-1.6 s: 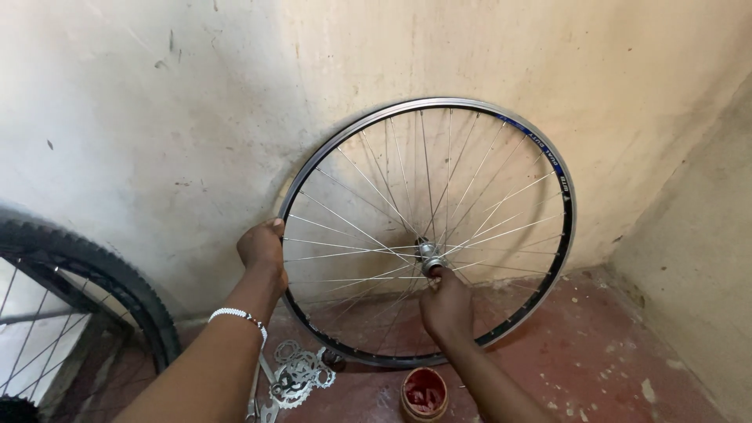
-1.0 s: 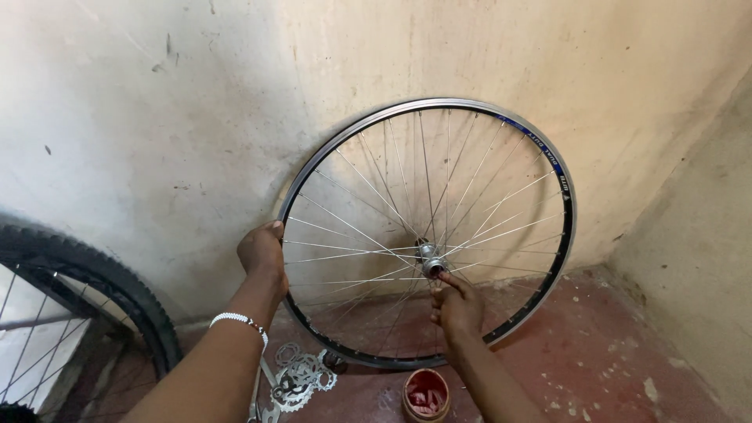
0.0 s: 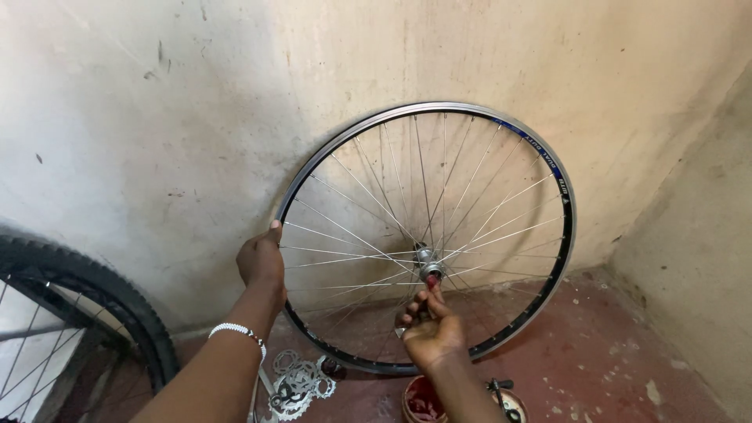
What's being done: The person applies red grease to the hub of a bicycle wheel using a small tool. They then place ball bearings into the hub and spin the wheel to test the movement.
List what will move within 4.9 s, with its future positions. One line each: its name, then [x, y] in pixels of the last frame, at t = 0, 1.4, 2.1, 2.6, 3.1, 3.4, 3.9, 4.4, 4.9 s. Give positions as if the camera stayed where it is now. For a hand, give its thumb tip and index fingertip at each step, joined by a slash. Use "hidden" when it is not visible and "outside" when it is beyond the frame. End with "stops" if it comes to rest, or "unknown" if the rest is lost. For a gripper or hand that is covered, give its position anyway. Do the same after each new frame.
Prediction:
bicycle wheel without tire: [424, 240] [422, 232] [410, 227] [406, 232] stops
left hand: [272, 226]/[280, 237] [315, 180]/[307, 169] [323, 164]/[313, 155] [324, 164]/[314, 154] [322, 164]/[313, 155] [322, 164]/[313, 155] [321, 166]/[312, 155] [320, 168]/[308, 156] [317, 169]/[306, 160]
right hand: [432, 295]/[434, 281] [433, 302]/[440, 285] [418, 313]/[437, 266] [424, 319]/[438, 273] [427, 302]/[428, 280] [431, 308]/[432, 271] [427, 301]/[435, 276] [462, 282]/[455, 282] [477, 285]/[488, 286]

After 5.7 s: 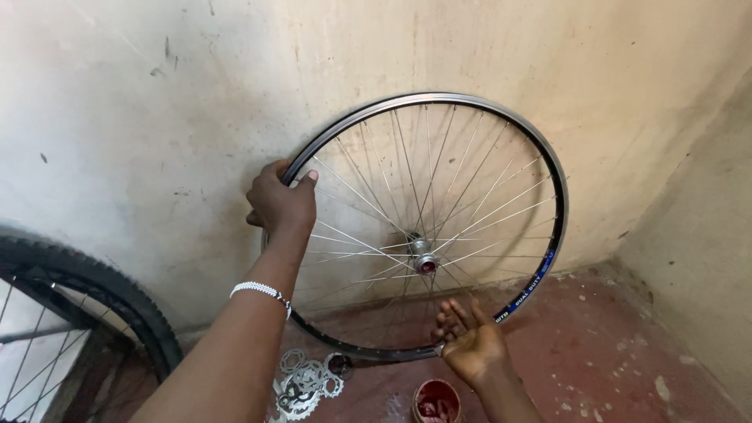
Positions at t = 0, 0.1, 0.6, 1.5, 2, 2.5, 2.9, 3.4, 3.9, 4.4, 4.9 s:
jar of red grease: [436, 403] [436, 403] [436, 403] [430, 371] [418, 358] [432, 350] [427, 353] [425, 396] stops
black wheel axle: [500, 390] [500, 390] [500, 390] [500, 390] [500, 390] [500, 390] [500, 390] [500, 390] [516, 395] [519, 391] [515, 376]
left hand: [310, 177]/[291, 168] [308, 177]/[280, 172] [329, 307]/[329, 320] [400, 365]/[417, 373] [388, 360]/[409, 352] [404, 353]/[421, 345] [395, 351]/[419, 358] [399, 387]/[424, 401] [390, 419]/outside outside outside/[485, 417]
right hand: [477, 302]/[455, 302] [476, 305]/[454, 306] [483, 344]/[470, 342] [467, 386]/[465, 363] [435, 402]/[437, 374] [426, 395]/[420, 375] [429, 389]/[420, 360] [516, 420]/[536, 402] [526, 422]/[538, 398] [538, 417]/[547, 392] [513, 416]/[526, 383]

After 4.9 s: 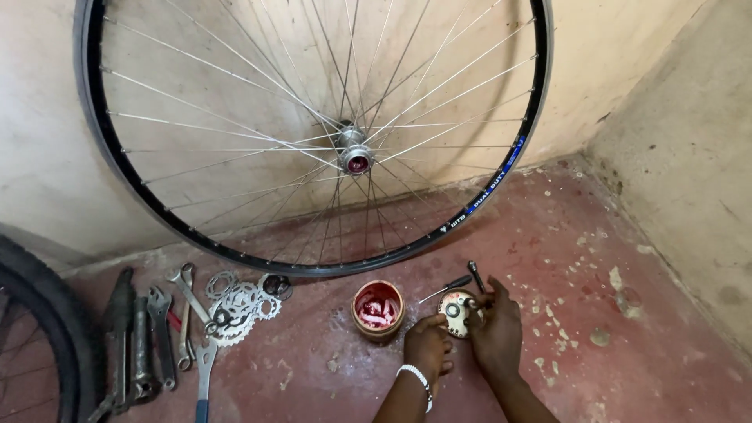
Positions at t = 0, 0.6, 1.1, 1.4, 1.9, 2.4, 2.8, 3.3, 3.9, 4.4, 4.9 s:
black cone nut: [470, 305] [480, 302] [489, 299] [495, 297] [502, 303] stops
metal spacer ring: [452, 310] [452, 310] [452, 310] [452, 310] [452, 310] [452, 310] [452, 310] [452, 310] [457, 300] [480, 303] [480, 303]
small metal locknut: hidden hidden [464, 323] [464, 323] [461, 323] [468, 310] [480, 302] hidden hidden hidden hidden
right hand: [477, 315]/[493, 281] [478, 316]/[484, 279] [478, 315]/[486, 280] [496, 300]/[504, 277] [466, 328]/[473, 285] [475, 308]/[486, 284] [492, 295]/[503, 272] [448, 323]/[451, 281] [463, 305]/[466, 281] [493, 293]/[497, 272] [455, 316]/[455, 277]

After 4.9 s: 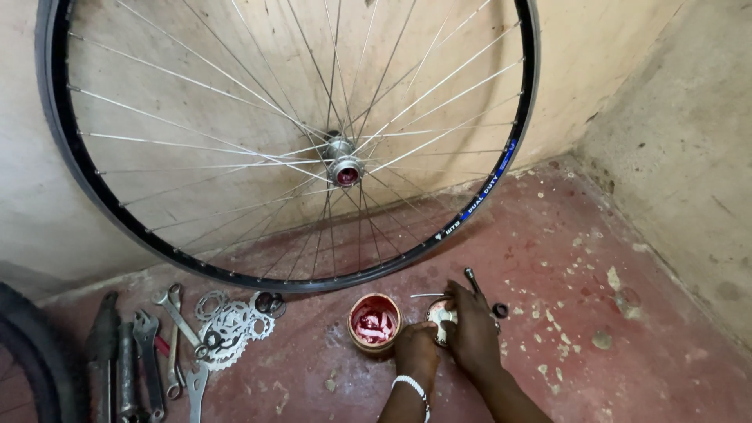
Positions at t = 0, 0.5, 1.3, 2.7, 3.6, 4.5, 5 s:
round cream jar lid: [445, 323] [451, 325] [449, 323] [452, 325] [483, 271] [354, 50] outside
thin silver washer: [450, 329] [493, 295] [492, 297] [492, 297] hidden hidden hidden
bunch of steel ball bearings: hidden hidden [449, 344] [449, 344] [475, 304] [333, 92] outside
left hand: [430, 332]/[437, 327] [432, 334]/[440, 327] [432, 333]/[439, 327] [436, 338]/[440, 330] [426, 282]/[468, 275] [314, 73]/[379, 5] outside
right hand: [452, 326]/[450, 286] [503, 293]/[515, 276] [471, 335]/[478, 289] [486, 322]/[500, 293] [535, 277]/[576, 223] [425, 4]/outside outside

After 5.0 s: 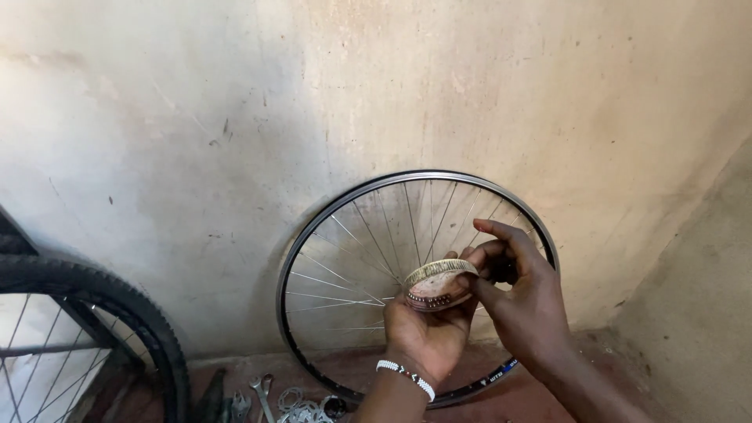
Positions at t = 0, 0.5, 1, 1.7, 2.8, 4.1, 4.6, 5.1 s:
round cream jar lid: [441, 286] [445, 288] [451, 294] [459, 287] outside hidden hidden outside
bunch of steel ball bearings: [432, 301] [429, 308] [423, 310] [418, 312] [393, 307] [412, 315] [410, 319] [376, 309]
left hand: [425, 284]/[449, 254] [414, 273]/[447, 242] [417, 274]/[450, 243] [397, 277]/[425, 266] [404, 282]/[408, 252] [381, 271]/[434, 264] [381, 278]/[430, 269] [348, 281]/[388, 263]
right hand: [471, 285]/[476, 224] [472, 289]/[486, 217] [478, 297]/[489, 223] [479, 307]/[497, 271] outside [441, 324]/[421, 311] [433, 320]/[438, 308] [441, 349]/[435, 330]

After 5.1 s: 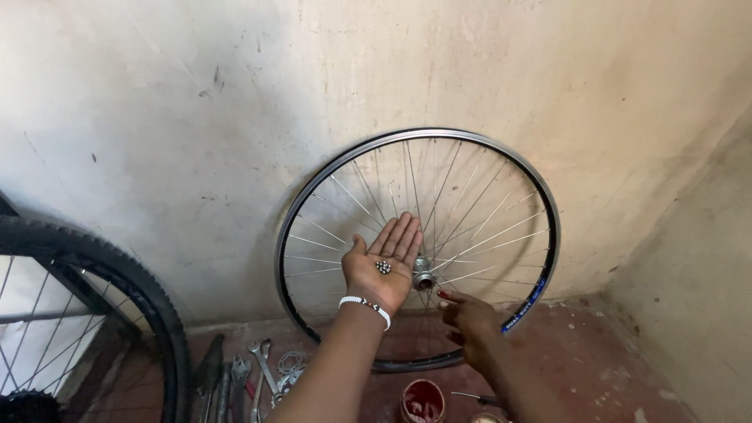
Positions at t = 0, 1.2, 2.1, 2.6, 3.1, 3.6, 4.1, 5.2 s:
bunch of steel ball bearings: [383, 267] [391, 269] [389, 271] [390, 273] [381, 273] [384, 272] [387, 274] [395, 283]
left hand: [352, 240]/[394, 220] [362, 233]/[406, 222] [351, 244]/[402, 226] [354, 248]/[403, 228] [348, 246]/[394, 230] [353, 242]/[396, 228] [358, 241]/[401, 231] [368, 250]/[412, 241]
right hand: [447, 309]/[440, 291] [415, 330]/[428, 290] [412, 291]/[391, 265] [408, 269]/[413, 263] [430, 316]/[438, 292] [414, 320]/[448, 280] [412, 326]/[436, 284] outside/[438, 390]

